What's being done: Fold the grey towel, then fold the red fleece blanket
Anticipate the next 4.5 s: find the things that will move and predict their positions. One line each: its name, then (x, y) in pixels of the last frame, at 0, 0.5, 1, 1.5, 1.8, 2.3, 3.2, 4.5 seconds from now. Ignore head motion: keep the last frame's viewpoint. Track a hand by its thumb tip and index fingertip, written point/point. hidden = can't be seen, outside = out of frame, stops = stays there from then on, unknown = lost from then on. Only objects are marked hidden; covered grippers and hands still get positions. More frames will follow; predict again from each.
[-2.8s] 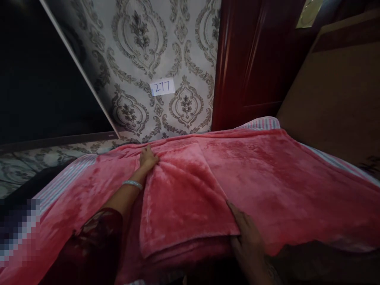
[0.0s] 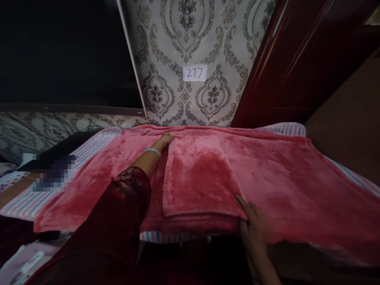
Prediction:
left hand: (178, 137)/(175, 136) (180, 163)/(179, 158) (177, 182)/(171, 161) (176, 195)/(170, 167) (173, 207)/(174, 176) (170, 198)/(171, 173) (186, 175)/(187, 164) (186, 148)/(182, 141)
right hand: (243, 217)/(236, 195) (244, 217)/(237, 195) (244, 215)/(238, 194) (242, 215)/(228, 198) (242, 216)/(227, 198) (240, 203)/(231, 192) (213, 162)/(212, 151) (202, 144)/(204, 140)

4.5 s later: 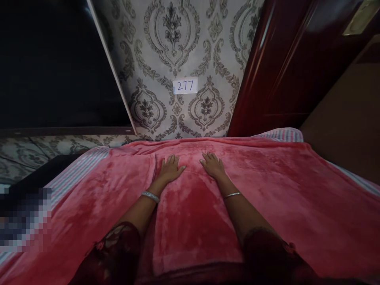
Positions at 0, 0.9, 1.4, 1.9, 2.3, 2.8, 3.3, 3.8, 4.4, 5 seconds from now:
left hand: (183, 166)/(178, 158) (168, 157)/(165, 151) (164, 158)/(167, 154) (186, 164)/(180, 154) (186, 164)/(179, 156) (196, 220)/(190, 190) (193, 232)/(192, 207) (186, 264)/(193, 235) (138, 262)/(137, 232) (151, 280)/(160, 245)
right hand: (201, 160)/(202, 154) (201, 160)/(203, 155) (201, 160)/(203, 154) (202, 160)/(203, 154) (202, 159)/(204, 153) (210, 198)/(211, 181) (217, 206)/(214, 189) (224, 236)/(216, 213) (224, 236)/(215, 214) (244, 222)/(241, 202)

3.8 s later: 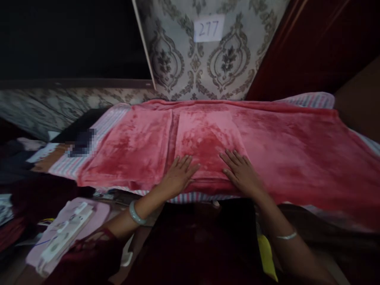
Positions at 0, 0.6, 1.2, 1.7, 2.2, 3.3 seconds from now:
folded red fleece blanket: (169, 145) (169, 145) (169, 145) (169, 145) (168, 145) (131, 150)
left hand: (192, 179)/(198, 165) (160, 174)/(159, 159) (170, 178)/(176, 162) (196, 187)/(199, 159) (212, 168)/(218, 157) (118, 151)/(116, 148)
right hand: (222, 168)/(219, 154) (222, 169)/(217, 156) (240, 159)/(241, 149) (244, 152)/(244, 142) (248, 144)/(241, 136) unknown

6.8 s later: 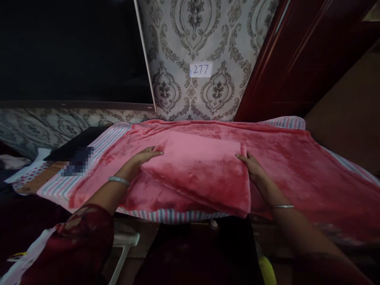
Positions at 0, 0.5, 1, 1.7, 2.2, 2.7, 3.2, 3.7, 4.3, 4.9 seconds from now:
folded red fleece blanket: (199, 168) (201, 151) stops
right hand: (234, 154)/(235, 148) (241, 133)/(240, 133) (252, 163)/(246, 167) (248, 161)/(249, 156) (246, 168)/(246, 166) (237, 148)/(236, 139) (208, 129)/(209, 128) (209, 134)/(209, 133) (209, 135)/(210, 133) (220, 138)/(222, 133)

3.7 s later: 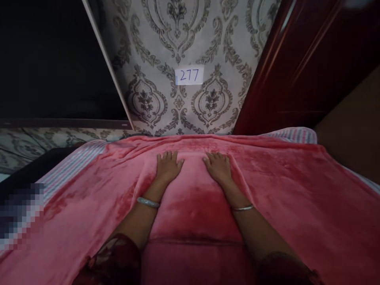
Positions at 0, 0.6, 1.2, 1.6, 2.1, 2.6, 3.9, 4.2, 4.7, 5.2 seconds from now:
left hand: (181, 159)/(176, 152) (181, 159)/(175, 152) (166, 159)/(159, 152) (166, 160)/(160, 154) (179, 173)/(177, 157) (193, 209)/(192, 187) (195, 165)/(199, 156) (194, 159)/(197, 152) (230, 183)/(238, 173) (226, 159)/(228, 152)
right hand: (204, 158)/(205, 154) (205, 158)/(206, 154) (220, 163)/(222, 154) (220, 164)/(222, 155) (211, 172)/(210, 159) (201, 193)/(198, 177) (184, 224)/(173, 204) (182, 223)/(172, 203) (218, 216)/(210, 196) (217, 219)/(209, 197)

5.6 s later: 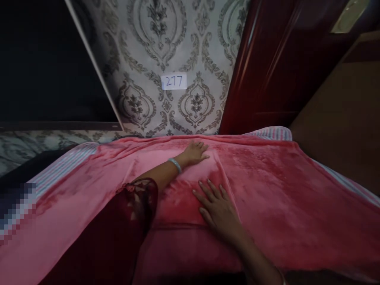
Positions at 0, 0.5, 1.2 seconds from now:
left hand: (209, 157)/(208, 147) (156, 211)/(154, 190) (159, 223)/(160, 200)
right hand: (201, 207)/(192, 190) (201, 204)/(193, 190) (142, 176)/(136, 167)

